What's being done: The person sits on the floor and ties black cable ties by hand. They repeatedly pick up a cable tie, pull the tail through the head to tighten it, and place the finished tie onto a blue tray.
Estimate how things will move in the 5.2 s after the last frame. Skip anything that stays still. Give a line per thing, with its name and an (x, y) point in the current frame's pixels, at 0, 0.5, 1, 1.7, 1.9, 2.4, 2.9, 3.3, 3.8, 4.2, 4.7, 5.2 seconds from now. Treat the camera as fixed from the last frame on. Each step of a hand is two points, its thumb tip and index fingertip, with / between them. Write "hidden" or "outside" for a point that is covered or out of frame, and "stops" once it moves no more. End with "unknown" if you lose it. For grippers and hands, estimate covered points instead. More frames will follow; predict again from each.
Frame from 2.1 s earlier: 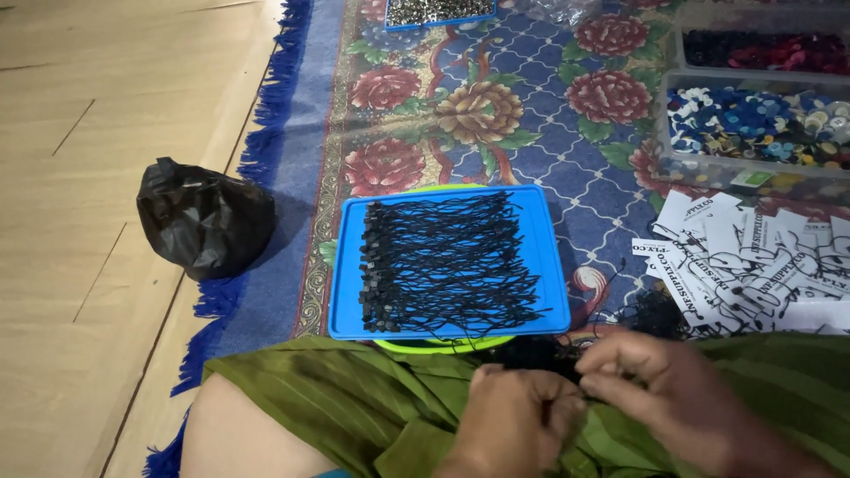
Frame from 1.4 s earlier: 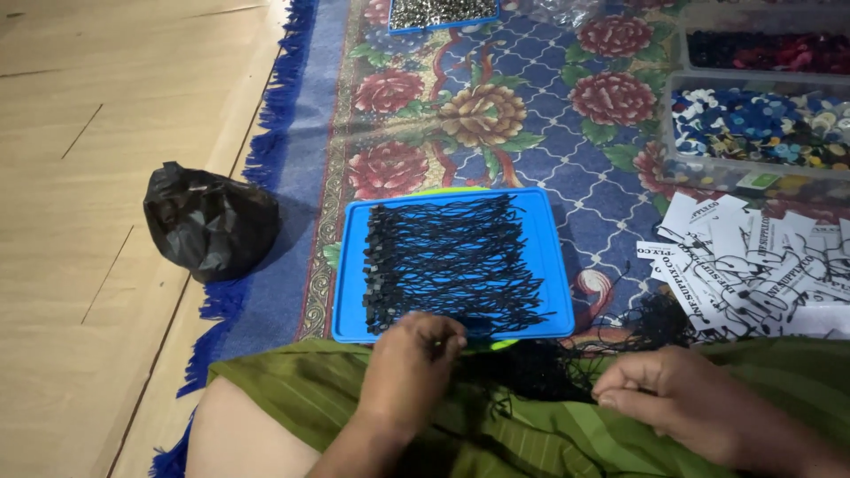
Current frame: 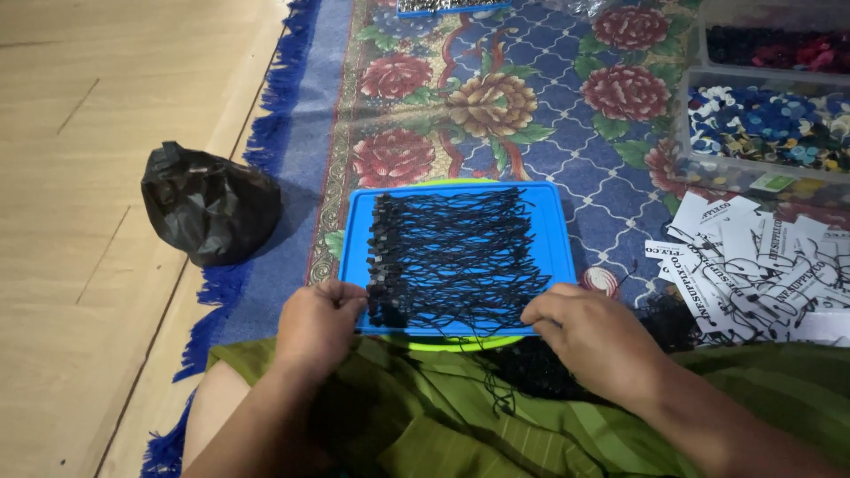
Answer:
left hand: (356, 307)/(358, 304) (364, 308)/(365, 315) (386, 321)/(384, 313) (396, 319)/(398, 314) (394, 317)/(395, 314) (390, 319)/(393, 321) (384, 318)/(396, 320) (385, 322)/(396, 321) (500, 325)/(505, 298) (481, 310)/(482, 289) (469, 310)/(459, 312) (467, 313)/(458, 310)
right hand: (541, 326)/(530, 322) (533, 318)/(526, 317) (490, 344)/(481, 321) (481, 330)/(486, 335) (492, 330)/(503, 334) (514, 328)/(503, 326) (531, 308)/(518, 313) (544, 299)/(524, 304) (525, 306)/(512, 297) (531, 307)/(519, 298) (545, 307)/(530, 296) (621, 276)/(618, 262)

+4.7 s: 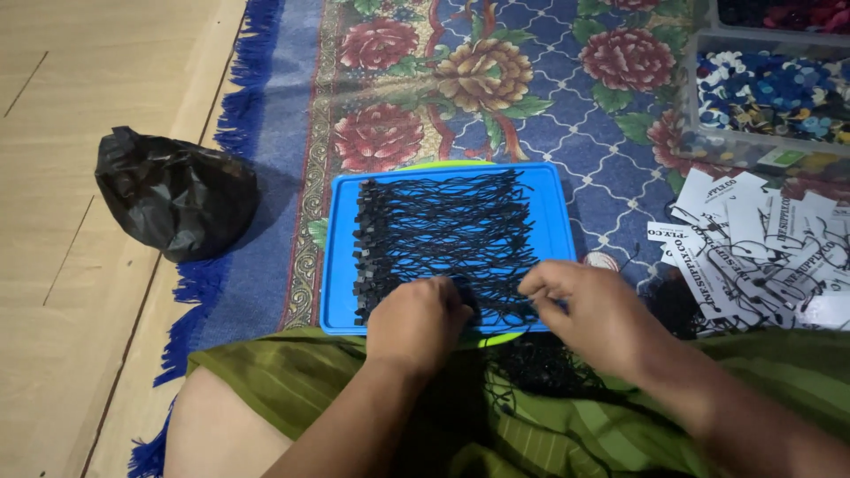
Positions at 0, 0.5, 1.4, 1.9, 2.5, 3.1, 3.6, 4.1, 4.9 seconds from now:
black cable tie: hidden (595, 300) (548, 334) (511, 305) (443, 301) (445, 319) hidden hidden hidden
left hand: (462, 315)/(453, 316) (461, 317)/(451, 313) (554, 361)/(558, 335) (415, 306)/(425, 300) (346, 294)/(348, 295) (346, 326)/(354, 328) (426, 304)/(408, 267) (529, 342)/(532, 348) (540, 342)/(529, 317)
right hand: (543, 310)/(527, 299) (625, 276)/(622, 261) (564, 344)/(554, 338) (609, 328)/(595, 317) (541, 317)/(532, 310) (543, 326)/(534, 315) (559, 312)/(549, 302) (543, 340)/(522, 338) (553, 329)/(529, 317)

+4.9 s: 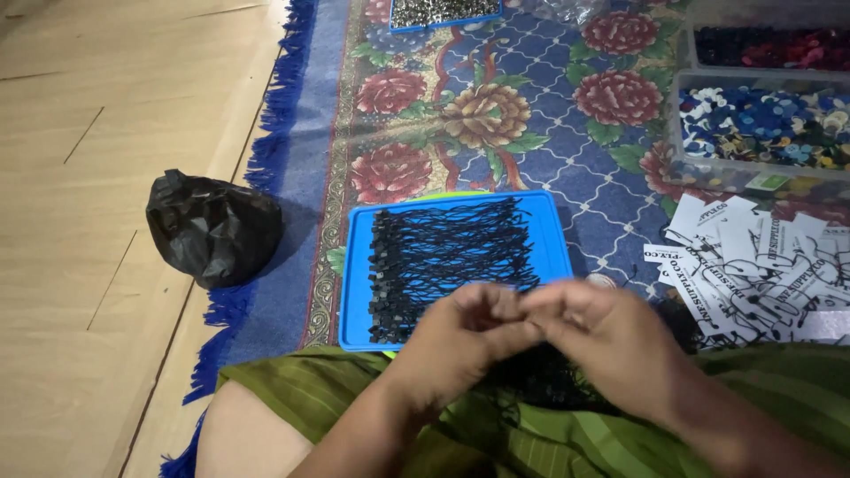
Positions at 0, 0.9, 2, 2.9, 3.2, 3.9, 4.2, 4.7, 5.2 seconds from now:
black cable tie: (534, 319) (615, 287) (469, 306) (453, 328) hidden hidden hidden hidden hidden
left hand: (530, 337)/(520, 315) (587, 348)/(586, 319) (388, 305)/(397, 308) (363, 327)/(350, 330) (515, 380)/(520, 377) (582, 412)/(587, 416) (557, 381)/(563, 393) (579, 410)/(580, 414) (581, 417)/(593, 402)
right hand: (543, 328)/(522, 318) (658, 237)/(662, 210) (553, 316)/(546, 314) (601, 333)/(587, 322) (618, 417)/(604, 414) (630, 395)/(619, 399) (632, 430)/(628, 441) (629, 398)/(625, 407) (610, 407)/(598, 411)

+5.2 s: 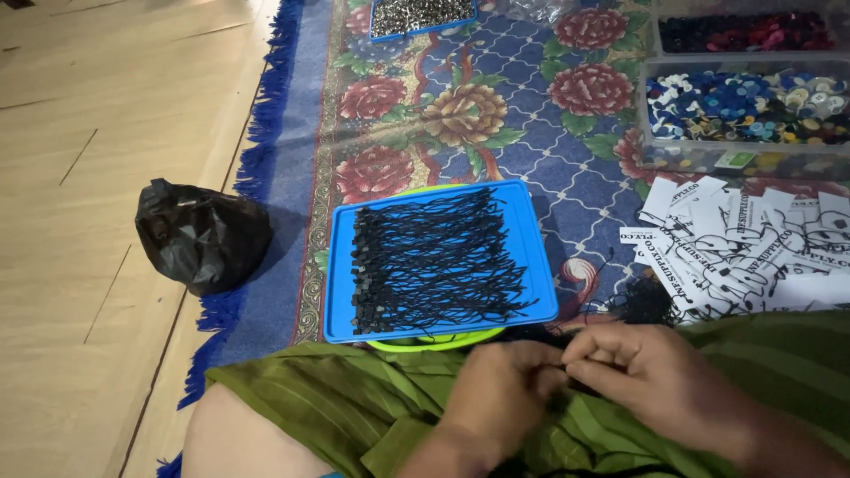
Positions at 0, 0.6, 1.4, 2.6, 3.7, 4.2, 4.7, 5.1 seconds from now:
black cable tie: (563, 368) (473, 318) (418, 306) hidden hidden hidden hidden hidden
left hand: (550, 382)/(562, 370) (382, 324)/(394, 323) (338, 307)/(346, 312) (506, 403)/(506, 406) (477, 369)/(471, 375) (471, 381)/(465, 383) (457, 400)/(458, 395) (528, 393)/(539, 400)
right hand: (579, 374)/(569, 379) (568, 330)/(556, 327) (500, 296)/(489, 299) (539, 385)/(531, 392) (663, 286)/(654, 271) (681, 277)/(678, 261) (657, 286)/(662, 270) (577, 404)/(545, 355)

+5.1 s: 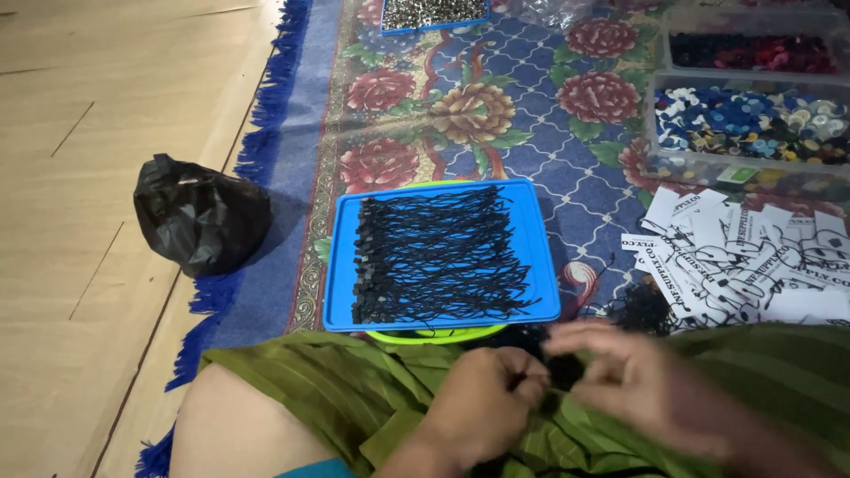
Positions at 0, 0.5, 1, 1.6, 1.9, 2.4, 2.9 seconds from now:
black cable tie: hidden hidden hidden (560, 351) (570, 337) (484, 309) (439, 310)
left hand: (534, 388)/(544, 395) (532, 388)/(535, 401) (549, 396)/(526, 340) (547, 371)/(546, 390) (500, 362)/(505, 374) (398, 306)/(406, 299) (356, 308)/(360, 313)
right hand: (581, 401)/(551, 352) (586, 390)/(570, 378) (598, 368)/(576, 357) (587, 335)/(573, 316) (668, 289)/(656, 269) (580, 323)/(569, 309) (520, 321)/(517, 314)

